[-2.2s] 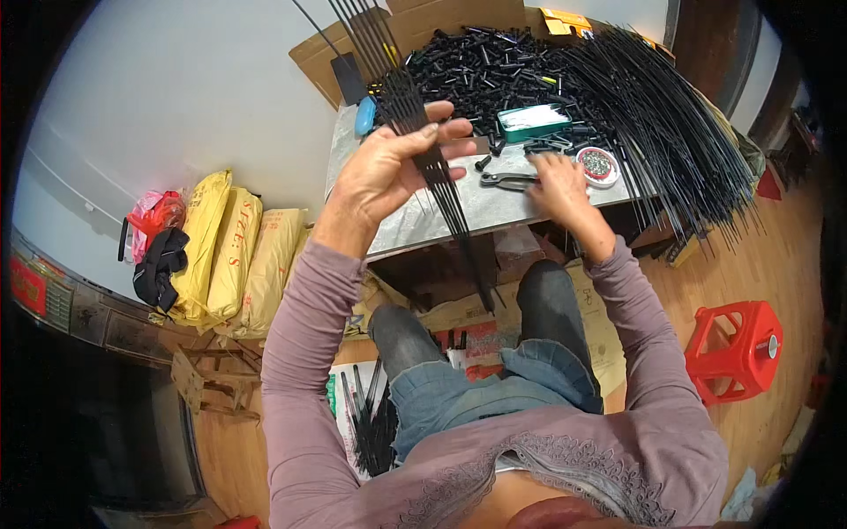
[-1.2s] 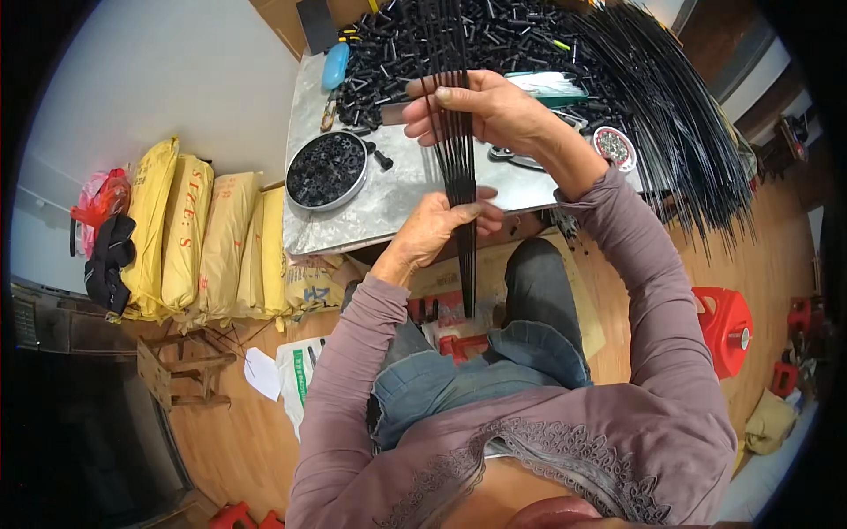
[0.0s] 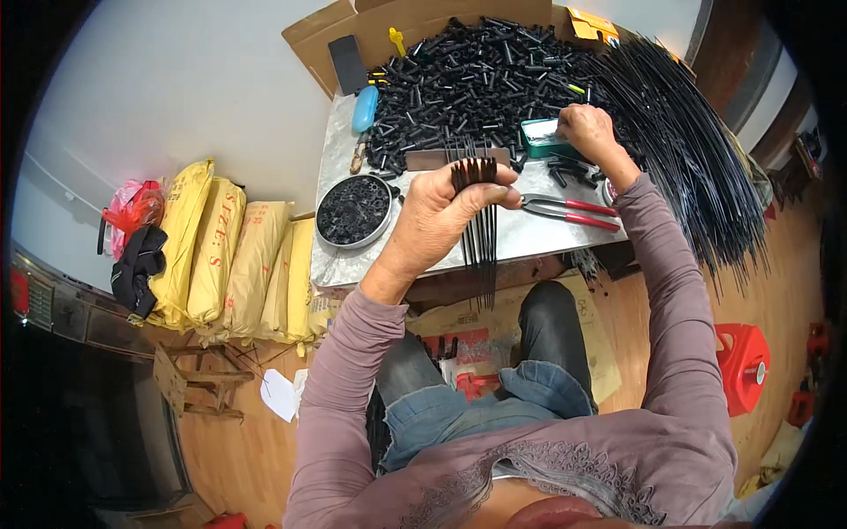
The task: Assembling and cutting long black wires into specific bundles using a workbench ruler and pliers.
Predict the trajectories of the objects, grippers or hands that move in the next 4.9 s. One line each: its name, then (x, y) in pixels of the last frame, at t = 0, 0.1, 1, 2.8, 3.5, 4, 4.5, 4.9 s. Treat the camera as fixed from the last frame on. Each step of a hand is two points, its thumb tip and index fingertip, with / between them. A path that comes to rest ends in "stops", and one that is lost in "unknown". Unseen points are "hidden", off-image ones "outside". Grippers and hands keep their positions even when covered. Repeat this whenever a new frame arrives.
bundle of black umbrella ribs: (476, 212) (476, 211) (474, 211) (487, 220) (474, 221) (481, 229) (485, 236) (485, 229)
thin silver tie wire: hidden hidden hidden (508, 159) (474, 162) (471, 165) (479, 167) hidden
left hand: (497, 189)/(509, 179) (495, 189)/(507, 177) (489, 181)/(502, 165) (508, 188)/(521, 176) (495, 195)/(508, 185) (502, 209)/(507, 190) (505, 215)/(501, 198) (508, 257)/(504, 212)
right hand: (561, 130)/(564, 128) (563, 126)/(565, 126) (558, 131)/(561, 126) (528, 160)/(522, 151) (504, 160)/(500, 150) (492, 166)/(498, 155) (478, 176)/(490, 157) (443, 149)/(465, 139)

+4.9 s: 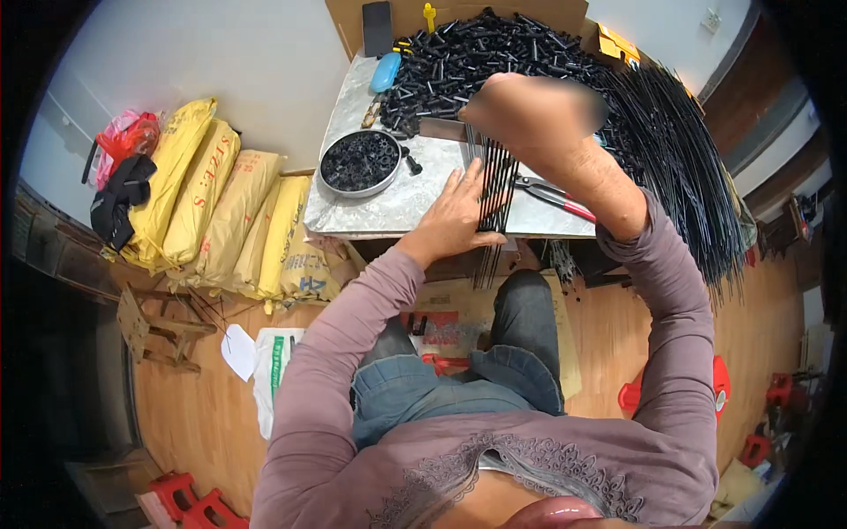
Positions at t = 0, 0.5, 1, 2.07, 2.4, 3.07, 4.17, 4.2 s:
bundle of black umbrella ribs: (492, 198) (486, 201) (475, 182) stops
left hand: (504, 234)/(508, 191) (500, 243)/(491, 176) (482, 237)/(487, 180) (492, 254)/(487, 184) unknown
right hand: (476, 111)/(499, 107) (577, 125)/(581, 122) (569, 108)/(571, 106) (494, 123)/(488, 119) (496, 125)/(495, 121) (493, 119)/(488, 113) (508, 118)/(504, 118) (508, 118)/(503, 118)

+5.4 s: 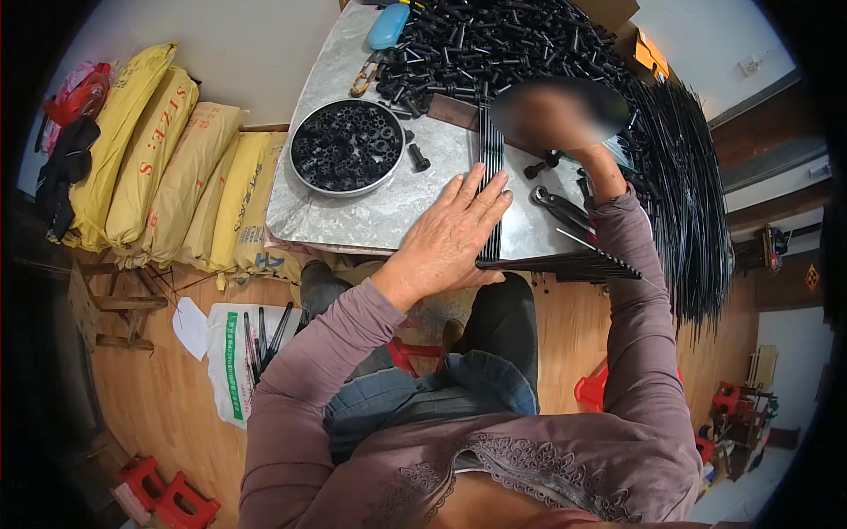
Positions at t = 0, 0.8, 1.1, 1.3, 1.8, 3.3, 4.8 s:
thin silver tie wire: hidden hidden (594, 258) (535, 256) (510, 262) (544, 307) (567, 298)
thin silver tie wire: hidden hidden hidden (485, 114) (511, 120) hidden hidden
right hand: (524, 115)/(517, 109) (518, 114)/(512, 107) (526, 120)/(523, 113) (517, 115)/(515, 109) (607, 144)/(608, 140) (526, 121)/(517, 116) (520, 117)/(518, 113)

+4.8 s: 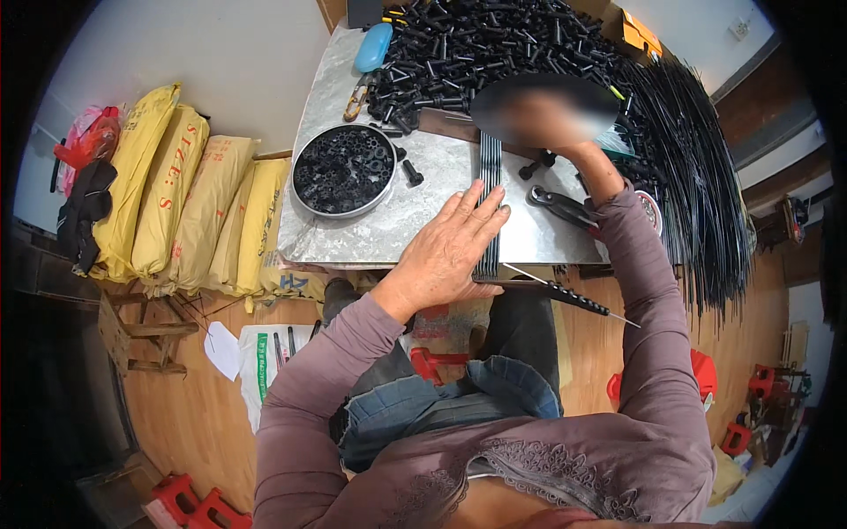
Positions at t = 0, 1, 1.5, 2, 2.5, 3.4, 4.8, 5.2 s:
bundle of black umbrella ribs: (490, 201) (488, 196) (487, 203) (388, 260) (412, 353) (535, 265) (504, 390) (502, 402)
thin silver tie wire: (572, 295) (579, 294) (542, 251) (502, 402) (511, 411) hidden (523, 332) (514, 333)
thin silver tie wire: hidden (479, 118) (462, 117) (500, 274) (519, 405) hidden (509, 320) (502, 323)
left hand: (484, 269)/(506, 208) (491, 286)/(506, 210) (492, 287)/(504, 214) (285, 74)/(333, 49) (412, 394)/(413, 388) (555, 272)/(551, 278) (527, 351)/(530, 343) (520, 343)/(526, 325)
right hand: (511, 117)/(509, 114) (527, 120)/(524, 116) (500, 167)/(478, 153) (481, 322)/(440, 352) (482, 399)/(476, 401) (463, 398)/(449, 354) (686, 450)/(603, 424) (546, 325)/(545, 317)

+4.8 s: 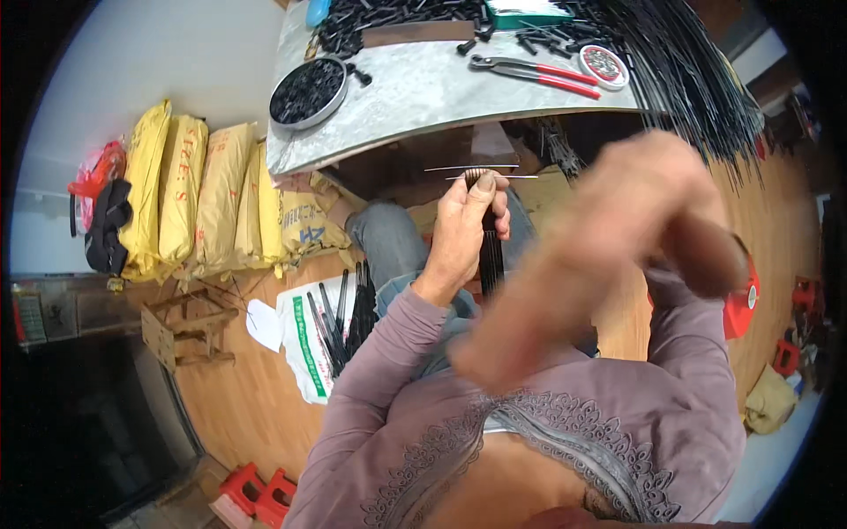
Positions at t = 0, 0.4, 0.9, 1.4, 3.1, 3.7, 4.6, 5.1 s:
bundle of black umbrella ribs: (490, 245) (488, 256) (493, 256) (496, 248) (515, 209) (511, 216) (473, 260) (479, 252)
thin silver tie wire: (491, 177) (482, 179) (483, 184) (493, 181) (522, 162) (503, 161) (458, 182) (472, 176)
thin silver tie wire: (472, 167) (466, 170) (477, 174) (492, 173) (519, 154) (501, 155) (458, 170) (470, 166)
long black plastic runner sleeve: hidden hidden hidden hidden hidden outside (390, 186) (395, 168)
short black plastic notch cap: hidden hidden hidden hidden hidden outside (419, 199) (431, 186)
left hand: (498, 192)/(507, 192) (484, 181)/(493, 170) (498, 187)/(502, 166) (495, 190)/(503, 172) outside outside (419, 167)/(420, 158) (433, 158)/(429, 149)
right hand: (629, 117)/(469, 104) (513, 166)/(512, 160) (527, 171)/(525, 165) (535, 235)/(510, 218) (505, 182)/(487, 187) (502, 186)/(485, 191) (457, 211)/(441, 214) (464, 205)/(446, 205)

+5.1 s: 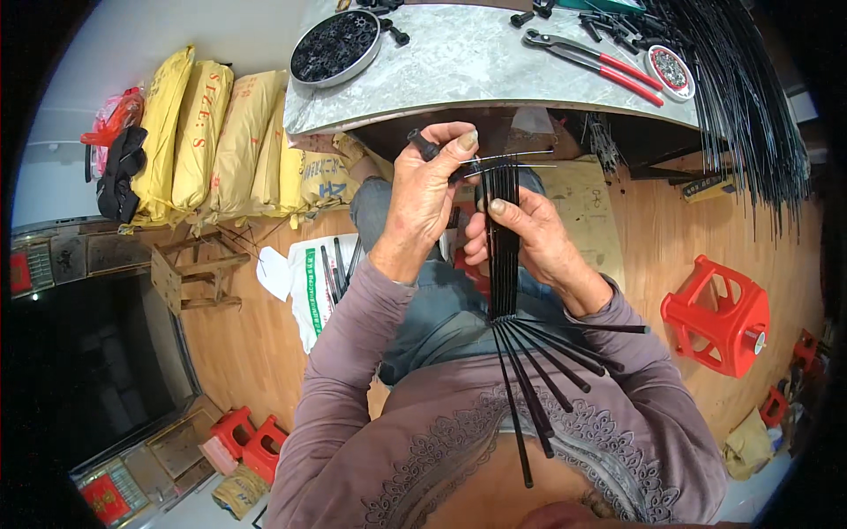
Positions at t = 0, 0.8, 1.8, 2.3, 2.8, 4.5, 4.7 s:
thin silver tie wire: (510, 167) (505, 167) (494, 163) (489, 165) (499, 164) stops
thin silver tie wire: (510, 155) (502, 155) (490, 154) (483, 158) (484, 160) (499, 154) (499, 155)
long black plastic runner sleeve: (423, 144) (421, 139) (417, 180) (414, 181) (416, 190) (468, 117) (464, 122)
short black plastic notch cap: (462, 171) hidden (464, 152) (461, 155) (461, 159) hidden hidden
left hand: (468, 139)/(465, 128) (469, 136)/(466, 129) (466, 173)/(466, 159) (459, 175)/(458, 161) (466, 177)/(469, 175) (490, 123)/(494, 110) (473, 119)/(485, 106)
right hand: (496, 198)/(475, 193) (486, 202)/(474, 194) (476, 211)/(466, 208) (479, 209)/(467, 219) (471, 203)/(465, 191) (475, 193)/(478, 184) (478, 192)/(480, 185)

